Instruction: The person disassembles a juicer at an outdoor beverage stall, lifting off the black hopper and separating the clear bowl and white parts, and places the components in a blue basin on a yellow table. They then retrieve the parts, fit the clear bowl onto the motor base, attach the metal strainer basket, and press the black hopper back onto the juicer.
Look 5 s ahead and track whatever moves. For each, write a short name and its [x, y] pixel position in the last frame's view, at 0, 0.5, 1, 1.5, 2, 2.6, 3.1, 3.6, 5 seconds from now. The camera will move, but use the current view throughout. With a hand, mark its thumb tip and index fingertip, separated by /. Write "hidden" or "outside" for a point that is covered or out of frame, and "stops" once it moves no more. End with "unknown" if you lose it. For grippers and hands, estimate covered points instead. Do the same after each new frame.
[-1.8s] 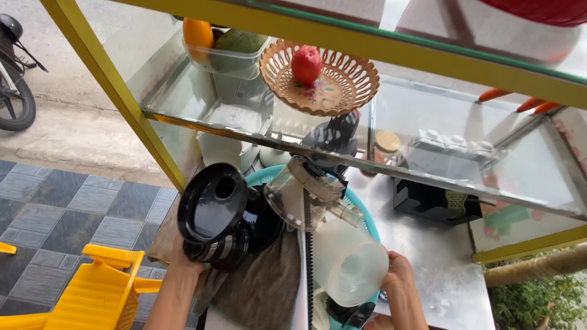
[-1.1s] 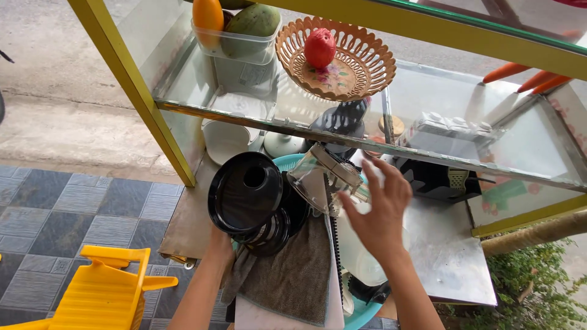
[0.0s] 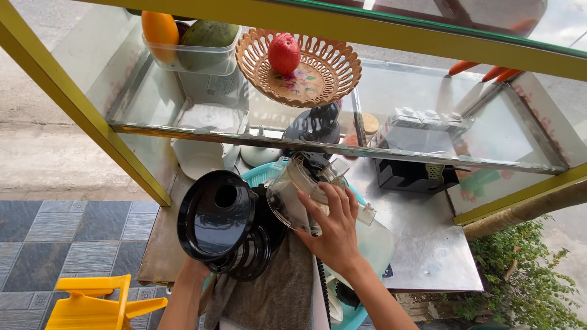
clear juicer bowl with spout: [305, 194] [312, 194] [310, 192] [319, 205] [413, 114] [410, 101] stops
black juicer hopper: [218, 215] [222, 224] [228, 227] [228, 239] [224, 227] [242, 228] [258, 224] [319, 154] [461, 65]
black and metal strainer basket: [246, 257] [247, 270] [256, 275] [259, 286] [259, 280] [280, 296] [466, 137] [419, 74] [414, 93]
left hand: [214, 212]/[224, 208] [205, 225]/[213, 217] [202, 232]/[209, 222] [213, 234]/[219, 221] [223, 224]/[227, 209] [252, 225]/[253, 205] [314, 207]/[315, 185] [383, 169]/[382, 143] [354, 187]/[350, 161]
right hand: [299, 230]/[300, 193] [310, 232]/[300, 199] [313, 229]/[297, 198] [313, 248]/[309, 232] [458, 114]/[438, 118] [281, 327]/[276, 260] [443, 156]/[478, 119] [413, 93]/[439, 71] [421, 152]/[434, 145]

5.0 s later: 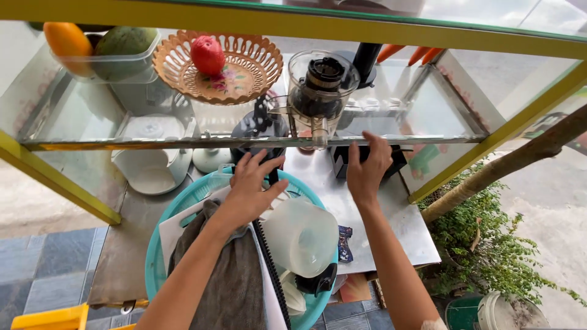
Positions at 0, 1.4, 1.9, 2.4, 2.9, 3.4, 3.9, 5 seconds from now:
dark patterned toy gun: [344, 244] outside outside outside outside outside hidden hidden
gray-brown cloth: [225, 280] [225, 280] [195, 293] [210, 286] [254, 184] [181, 99] [334, 6] [315, 64]
left hand: [288, 186]/[284, 160] [279, 174]/[280, 153] [193, 199]/[184, 179] [177, 223]/[170, 219] [203, 184]/[211, 162] [73, 92]/[60, 50] outside [160, 224]/[179, 226]
right hand: [356, 144]/[367, 135] [357, 13]/outside [229, 205]/[244, 196] [239, 238]/[238, 228] [290, 145]/[284, 129] [311, 34]/[302, 15] outside [246, 221]/[256, 200]

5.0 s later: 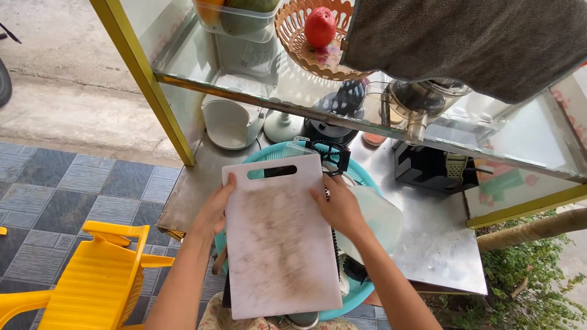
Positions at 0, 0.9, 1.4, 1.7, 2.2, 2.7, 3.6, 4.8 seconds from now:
white stained cutting board: [280, 237] [225, 192] [264, 203] [315, 223] [366, 220] [356, 213] [373, 225] [392, 231]
black rubber mat: [334, 243] [284, 237] [334, 220] [519, 279] [494, 258] [382, 227] [440, 244] [423, 228]
left hand: [235, 174]/[245, 181] [195, 161]/[213, 159] [229, 157]/[247, 159] [272, 157]/[293, 159] [318, 163]/[333, 167] [306, 168]/[318, 170] [320, 167]/[328, 168] [333, 167]/[340, 169]
right hand: [315, 191]/[325, 174] [300, 214]/[317, 194] [360, 188]/[367, 178] outside [510, 230]/[510, 226] [393, 229]/[412, 226] [484, 249]/[488, 244] [434, 239]/[435, 238]

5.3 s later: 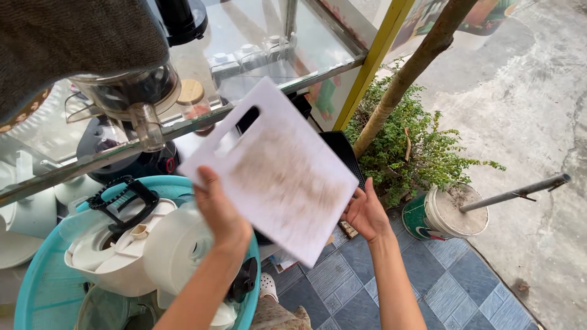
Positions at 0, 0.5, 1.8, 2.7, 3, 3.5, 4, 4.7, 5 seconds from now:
white stained cutting board: [273, 171] [328, 176] [296, 197] [286, 198] stops
translucent citrus juicer jug: [183, 252] [183, 252] [183, 252] [183, 252] [190, 252] [151, 246] [239, 181] [275, 181] [266, 186]
white citrus reamer: [205, 323] [205, 323] [205, 323] [205, 323] [205, 323] [205, 323] [205, 323] [218, 320] [218, 313]
left hand: [206, 171]/[212, 162] [293, 202]/[281, 179] [251, 202]/[256, 198] [194, 198]/[195, 186] [165, 220]/[161, 211] [189, 246]/[183, 204] [202, 268]/[188, 264] [239, 303]/[234, 261] [221, 305]/[209, 276]
right hand: [369, 180]/[336, 181] [372, 180]/[358, 178] [340, 170]/[354, 156] [282, 153]/[287, 139] [205, 234]/[196, 197] [259, 185]/[213, 166] [281, 179]/[260, 170] [293, 191]/[298, 187] [237, 291]/[223, 249]

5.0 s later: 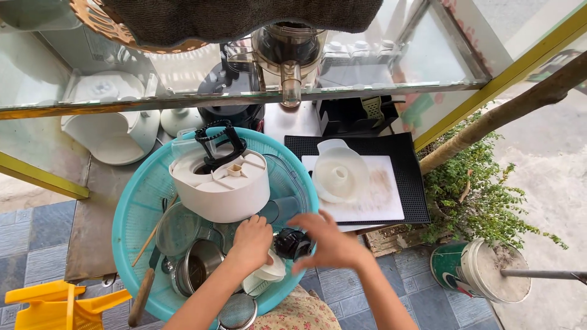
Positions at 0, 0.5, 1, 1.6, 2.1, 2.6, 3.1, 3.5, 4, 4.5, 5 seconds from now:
turquoise plastic basket: [216, 231] [216, 231] [216, 231] [216, 231] [216, 231] [227, 231] [228, 228] [121, 281] outside outside outside
white citrus reamer: [266, 268] [254, 216] [284, 182] [340, 169] [337, 188] stops
black juicer auger: [292, 243] [303, 232] [282, 253] stops
left hand: [267, 262]/[265, 234] [233, 209]/[230, 195] [270, 177]/[262, 163] [252, 177]/[255, 168] [158, 179]/[153, 168] [161, 189]/[151, 179] [142, 190]/[148, 184] outside outside outside outside
right hand: [297, 254]/[294, 214] [302, 254]/[303, 220] [297, 202]/[309, 173] [334, 182]/[361, 159] [319, 177]/[325, 165] [320, 203]/[329, 188] [326, 196]/[327, 185] [252, 174]/[251, 170] outside outside outside

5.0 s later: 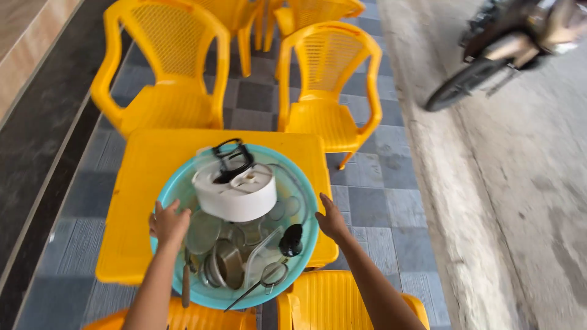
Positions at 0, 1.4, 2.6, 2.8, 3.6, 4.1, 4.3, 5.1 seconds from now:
left hand: [193, 209]/[183, 200] outside outside outside outside outside outside outside
right hand: [316, 213]/[321, 193] outside outside outside outside outside outside outside

